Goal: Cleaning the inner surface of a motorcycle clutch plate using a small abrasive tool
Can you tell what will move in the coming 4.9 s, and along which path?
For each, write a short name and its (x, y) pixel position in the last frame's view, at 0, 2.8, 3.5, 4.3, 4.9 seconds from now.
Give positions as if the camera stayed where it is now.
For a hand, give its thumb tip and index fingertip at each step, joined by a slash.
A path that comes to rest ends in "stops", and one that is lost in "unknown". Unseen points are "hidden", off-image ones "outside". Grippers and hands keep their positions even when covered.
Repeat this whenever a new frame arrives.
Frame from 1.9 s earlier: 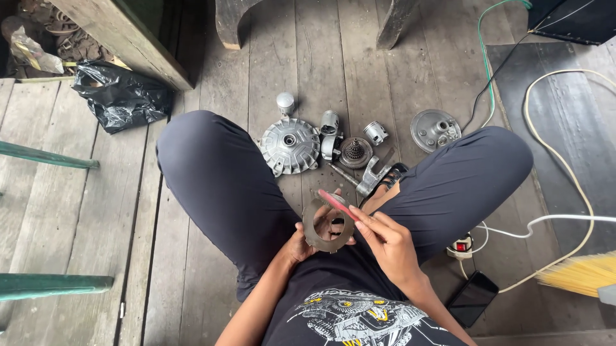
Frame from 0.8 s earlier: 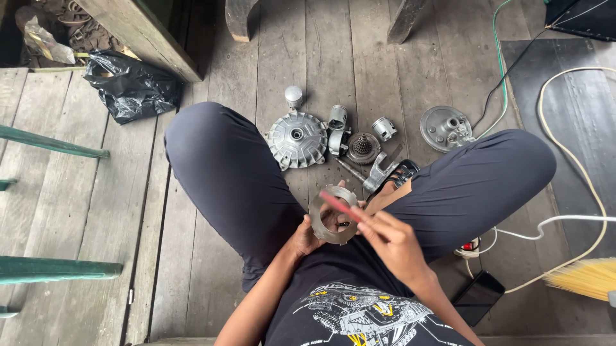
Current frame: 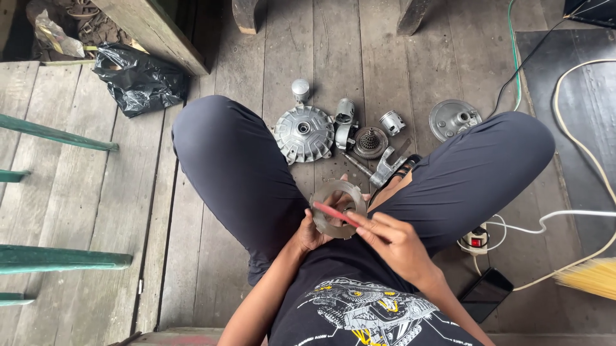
metal clutch plate ring: (338, 209) (348, 184) (335, 215) (341, 215) (340, 213)
red toothbrush-like cleaning tool: (341, 216) (372, 185) (360, 208) (344, 203) (339, 214)
right hand: (362, 226)/(350, 211) (359, 197)/(357, 193) (355, 219)/(355, 215) (359, 224)/(349, 212) (357, 227)/(347, 219)

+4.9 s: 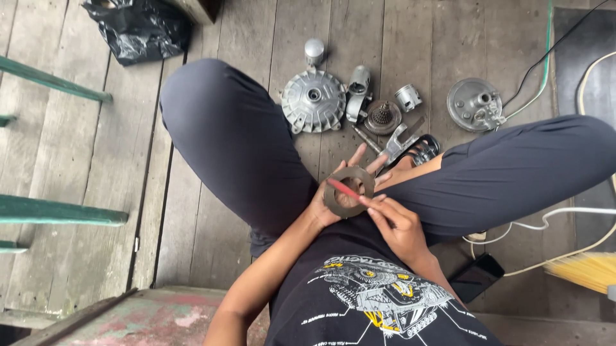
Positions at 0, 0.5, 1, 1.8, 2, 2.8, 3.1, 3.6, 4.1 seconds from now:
metal clutch plate ring: (348, 191) (357, 185) (357, 183) (361, 182) (359, 184) stops
red toothbrush-like cleaning tool: (350, 193) (369, 180) (357, 197) (359, 197) (376, 177) (368, 179) (378, 169) (358, 191) (357, 192)
left hand: (344, 160)/(363, 142) (357, 155)/(375, 137) (354, 153)/(372, 134) (358, 153)/(376, 134) (357, 154)/(375, 135) (354, 154)/(370, 133) (352, 153)/(369, 133) stops
right hand: (367, 209)/(358, 199) (382, 204)/(374, 192) (376, 212)/(367, 198) (378, 211)/(370, 197) (387, 198)/(381, 189) (384, 200)/(377, 186) (389, 191)/(382, 182) (376, 206)/(370, 194) (376, 208)/(367, 194)

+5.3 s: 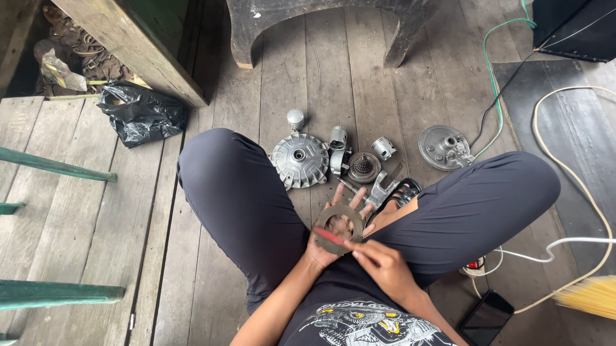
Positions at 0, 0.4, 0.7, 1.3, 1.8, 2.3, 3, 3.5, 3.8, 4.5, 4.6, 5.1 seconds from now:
red toothbrush-like cleaning tool: (340, 241) (341, 235) (333, 248) (357, 214) (342, 238) (339, 241) (340, 241) (343, 238) (344, 242) (343, 234) (342, 239) (347, 225)
right hand: (358, 254)/(348, 240) (359, 250)/(351, 237) (354, 256)/(344, 245) (372, 236)/(365, 223) (359, 250)/(351, 238) (357, 252)/(347, 240) (359, 250)/(349, 238) (359, 247)/(350, 243) (361, 248)/(352, 243) (359, 244)/(351, 238) (361, 250)/(351, 237) (363, 242)/(354, 232)

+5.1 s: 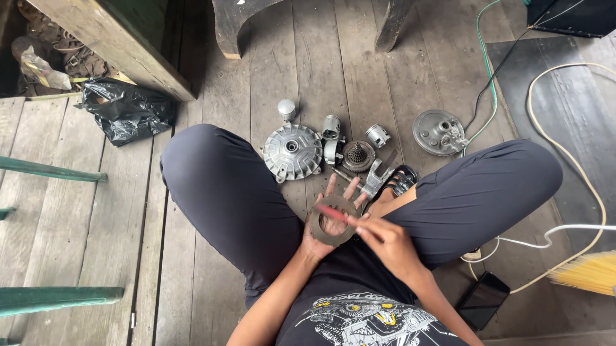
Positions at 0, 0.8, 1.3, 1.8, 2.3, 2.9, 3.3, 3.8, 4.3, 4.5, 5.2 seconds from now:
metal clutch plate ring: (333, 220) (332, 220) (337, 222) (337, 224) (338, 225) (366, 239) (384, 246) (368, 242) (332, 218) (333, 218) (327, 214)
red toothbrush-like cleaning tool: (342, 217) (360, 209) (362, 227) (360, 229) (362, 231) (397, 250) (414, 258) (397, 252) (360, 220) (360, 223) (338, 237)
left hand: (322, 194)/(334, 174) (320, 193)/(331, 177) (328, 195)/(339, 188) (324, 196)/(340, 189) (327, 197)/(343, 189) (355, 203)/(375, 198) (376, 213)/(387, 212) (359, 209)/(371, 205) (321, 191)/(336, 180) (322, 191)/(338, 180) (319, 189)/(335, 172)
right hand: (358, 233)/(349, 223) (359, 230)/(363, 210) (496, 274)/(462, 271) (499, 305)/(516, 326) (496, 311)/(503, 324) (499, 328)/(500, 325) (502, 338)/(496, 317) (525, 320)/(537, 321) unknown

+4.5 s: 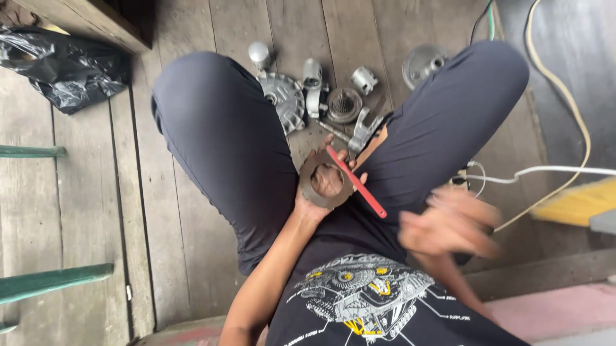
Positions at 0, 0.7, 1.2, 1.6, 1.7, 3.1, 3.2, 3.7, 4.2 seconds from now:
metal clutch plate ring: (327, 179) (320, 175) stops
red toothbrush-like cleaning tool: (356, 182) (334, 199) (325, 193) (323, 188) (331, 169) (323, 191) (340, 164) (333, 167) (321, 191)
left hand: (313, 151)/(330, 137) (309, 148)/(326, 128) (306, 151)/(321, 125) (304, 149)/(317, 124) stops
right hand: (403, 217)/(434, 212) (344, 203)/(336, 193) (340, 200)/(329, 189) (340, 191)/(328, 184) (348, 183)/(336, 176) (340, 193)/(328, 187) (353, 178)/(341, 171) (351, 180)/(339, 173) (340, 193)/(327, 188)

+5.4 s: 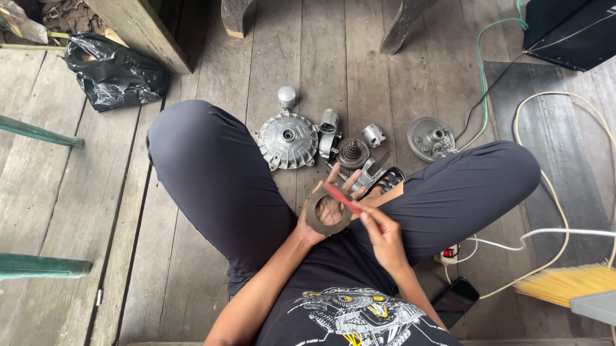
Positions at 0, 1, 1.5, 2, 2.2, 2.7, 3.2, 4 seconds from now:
red toothbrush-like cleaning tool: (346, 202) (333, 221) (329, 226) (342, 213) (345, 204) (328, 229) (329, 229) (340, 218)
right hand: (358, 215)/(347, 209) (353, 225)/(342, 217) (348, 231)/(338, 222) (358, 223)/(349, 213) (361, 218)/(350, 207) (349, 230)/(340, 222) (346, 234)/(336, 226) (356, 228)/(345, 219)

